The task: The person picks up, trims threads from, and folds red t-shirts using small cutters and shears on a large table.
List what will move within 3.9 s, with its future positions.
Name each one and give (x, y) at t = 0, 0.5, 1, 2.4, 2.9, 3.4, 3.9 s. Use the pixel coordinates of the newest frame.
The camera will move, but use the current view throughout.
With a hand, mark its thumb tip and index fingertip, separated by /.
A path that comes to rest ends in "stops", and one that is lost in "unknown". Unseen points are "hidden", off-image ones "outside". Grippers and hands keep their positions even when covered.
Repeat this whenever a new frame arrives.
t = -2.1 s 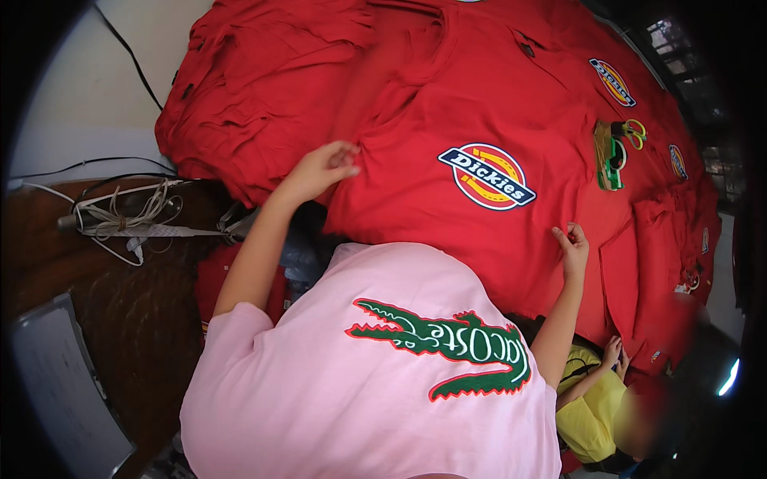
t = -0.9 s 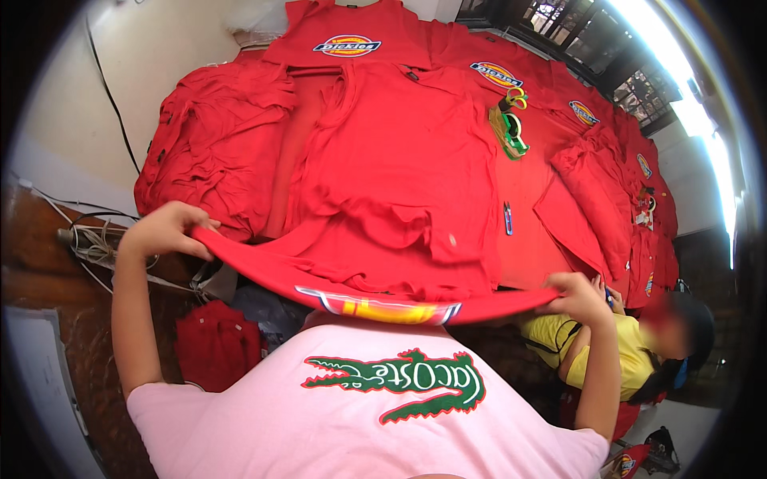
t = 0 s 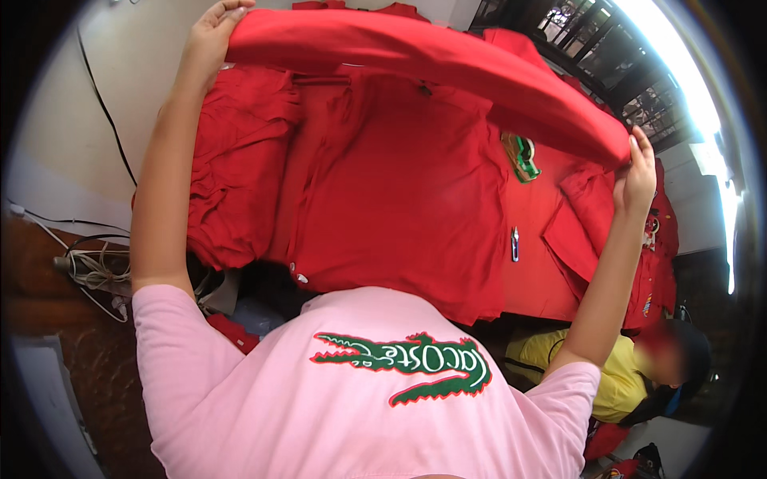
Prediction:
red Dickies t-shirt: (431, 60) (396, 195) (394, 189) (397, 191) (402, 180) (418, 188) (419, 186)
left hand: (241, 13)/(249, 10) (276, 212)/(279, 212) (372, 218)/(377, 190) (335, 104)/(344, 110) (349, 100)/(343, 101) (458, 131)/(458, 133) (460, 135)/(460, 136)
right hand: (631, 139)/(632, 128) (496, 255)/(499, 251) (420, 217)/(429, 191) (483, 146)/(490, 144) (487, 153)/(488, 152) (466, 192)/(468, 187) (474, 244)/(472, 243)

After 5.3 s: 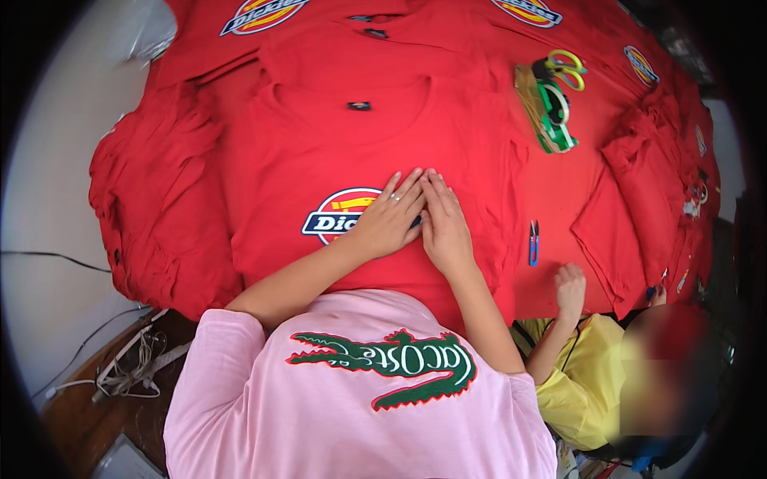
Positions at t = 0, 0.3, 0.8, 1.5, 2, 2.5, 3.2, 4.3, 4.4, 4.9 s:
red Dickies t-shirt: (362, 186) (362, 186) (362, 186) (362, 186) (362, 186) (362, 186) (363, 191) (444, 375) (527, 436) (698, 104)
left hand: (422, 223)/(429, 182) (330, 190)/(320, 149) (295, 111)/(283, 85) (310, 143)/(300, 132) (310, 156)/(308, 155) (328, 246)/(319, 211) (252, 260)/(255, 254) (90, 302)/(107, 273) (63, 341)/(74, 306) unknown
right hand: (433, 214)/(431, 178) (415, 176)/(434, 136) (416, 137)/(443, 100) (383, 205)/(399, 162) (381, 202)/(397, 161) (361, 235)/(360, 200) (506, 277)/(502, 271) (654, 331)/(652, 312) (697, 367)/(704, 337) unknown

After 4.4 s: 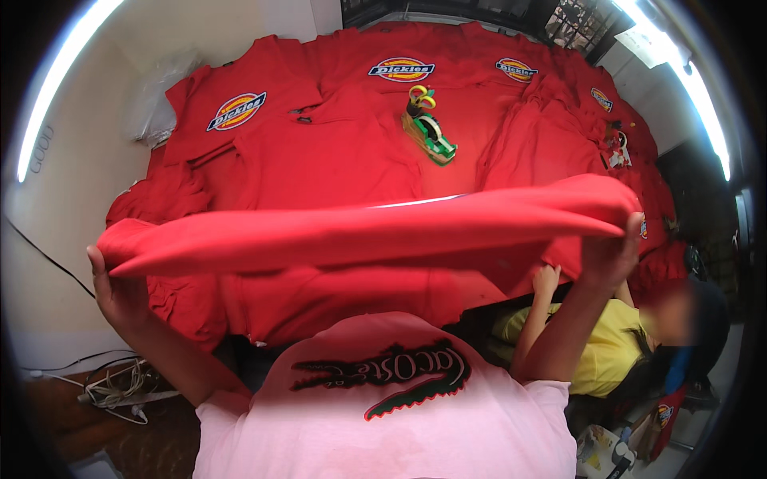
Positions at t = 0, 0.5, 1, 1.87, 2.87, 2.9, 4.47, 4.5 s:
red Dickies t-shirt: (372, 234) (519, 53) (399, 49) hidden hidden hidden hidden hidden
red Dickies t-shirt: (330, 180) (330, 180) (330, 180) (307, 254) (326, 282) (326, 282) (286, 278) (285, 278)
small blue thread snips: (452, 238) (452, 238) (452, 238) (452, 238) (451, 236) (453, 235) (331, 305) (328, 296)
left hand: (98, 248)/(121, 225) outside (294, 79)/(295, 82) (245, 278)/(233, 274) (263, 276)/(256, 275) (270, 267)/(264, 266) (318, 269)/(319, 253) (318, 269)/(319, 253)
right hand: (638, 217)/(619, 190) (656, 89)/(650, 84) (487, 81)/(484, 82) (420, 251)/(431, 240) (463, 243)/(469, 235) (464, 242)/(470, 235) (325, 312)/(333, 306) (327, 303)/(337, 294)

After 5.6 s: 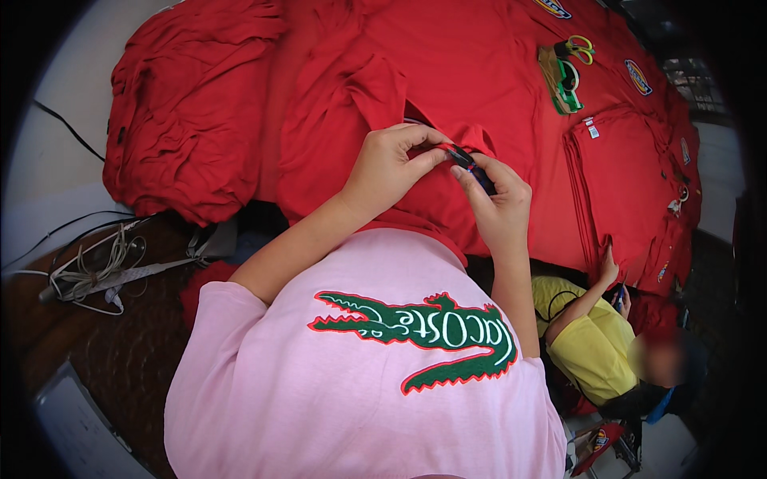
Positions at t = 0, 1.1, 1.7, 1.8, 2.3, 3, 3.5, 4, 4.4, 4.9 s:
red Dickies t-shirt: (354, 150) (348, 150) (352, 149) (350, 149) (352, 147) (427, 188) (360, 143) (418, 181) (422, 186) (429, 192)
small blue thread snips: (470, 166) (462, 192) (474, 194) (462, 239) (476, 165) (475, 170) (463, 174) (539, 179) (520, 166) (518, 186)
left hand: (440, 152)/(446, 142) (435, 143)/(434, 136) (442, 156)/(442, 149) (441, 153)/(441, 146) (445, 152)/(449, 144) (436, 153)/(442, 122) (436, 161)/(443, 127) (452, 155)/(456, 128) (457, 156)/(462, 155) (461, 148)/(472, 149)
right hand: (458, 172)/(469, 161) (439, 203)/(449, 186) (447, 196)/(450, 196) (431, 246)/(438, 243) (462, 165)/(472, 156) (454, 172)/(465, 169) (452, 174)/(458, 171) (509, 158)/(522, 142) (492, 158)/(489, 159) (495, 173)/(504, 160)

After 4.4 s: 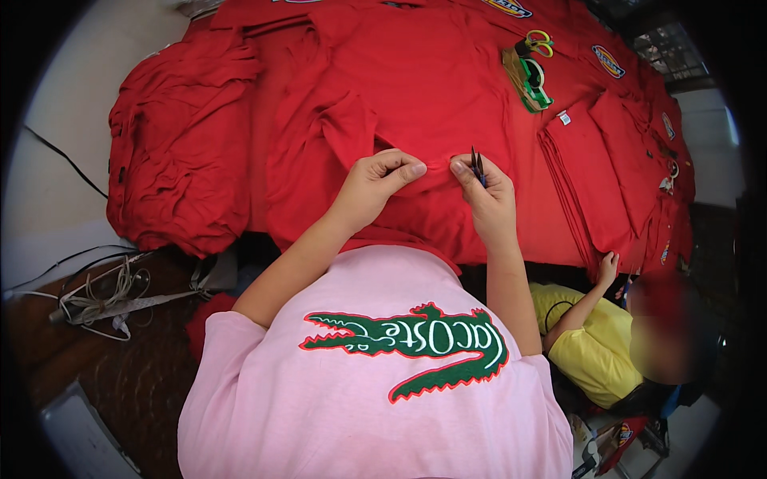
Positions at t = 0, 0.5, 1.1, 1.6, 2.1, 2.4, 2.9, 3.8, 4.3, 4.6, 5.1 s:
red Dickies t-shirt: (395, 204) (402, 208) (361, 176) (405, 185) (399, 195) (400, 189) (403, 146) (376, 180) (384, 190) (384, 190) (399, 160)
small blue thread snips: (478, 169) (474, 188) (468, 182) (609, 171) (613, 182) (627, 194) (605, 97) (435, 202) (485, 205) (454, 203) (475, 218)
left hand: (419, 170)/(425, 168) (423, 161)/(435, 160) (429, 184)/(426, 172) (271, 107)/(287, 118) (266, 115)/(270, 139) (257, 132)/(261, 143) (305, 8)/(313, 4) (301, 171)/(294, 163) (301, 173)/(298, 156) (399, 190)/(410, 172) (437, 204)/(444, 197)
right hand: (454, 166)/(453, 168) (456, 180)/(462, 165) (457, 168)/(453, 168) (592, 149)/(585, 151) (597, 162)/(590, 159) (614, 182)/(607, 175) (588, 83)/(583, 77) (434, 197)/(432, 185) (476, 200)/(470, 190) (440, 199)/(448, 188) (455, 212)/(456, 211)

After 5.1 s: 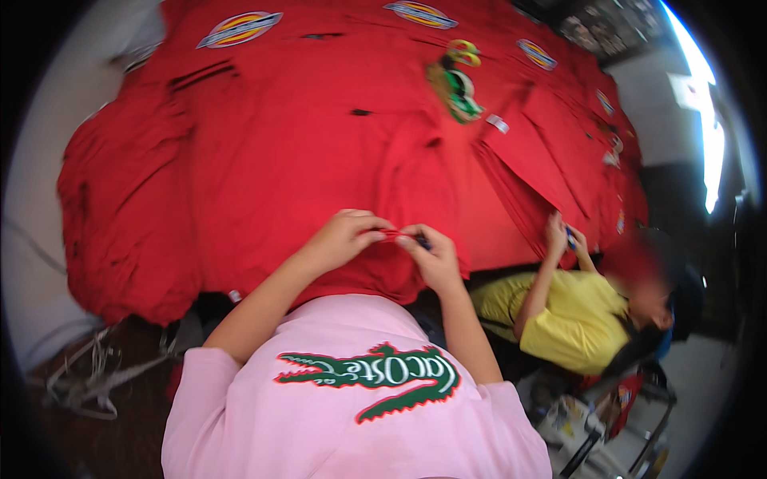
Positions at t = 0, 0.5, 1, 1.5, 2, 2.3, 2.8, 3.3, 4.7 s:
red Dickies t-shirt: (336, 198) (316, 203) (313, 208) (306, 210) (306, 213) (310, 214) (311, 214) (310, 212) (327, 181)
small blue thread snips: (419, 241) (408, 220) (403, 232) (402, 233) (404, 234) (421, 217) (402, 239) (400, 228) (493, 109)
left hand: (380, 236)/(386, 226) (369, 226)/(375, 216) (378, 225)/(384, 213) (379, 228)/(385, 215) (379, 230)/(386, 218) (379, 233)/(383, 222) (370, 225)/(379, 217) (369, 223)/(376, 213) (222, 117)/(220, 99)
right hand: (399, 240)/(399, 237) (394, 214)/(398, 210) (391, 238)/(400, 230) (392, 235)/(399, 226) (394, 236)/(400, 231) (416, 223)/(412, 224) (395, 243)/(397, 238) (398, 234)/(396, 230) (481, 114)/(476, 105)

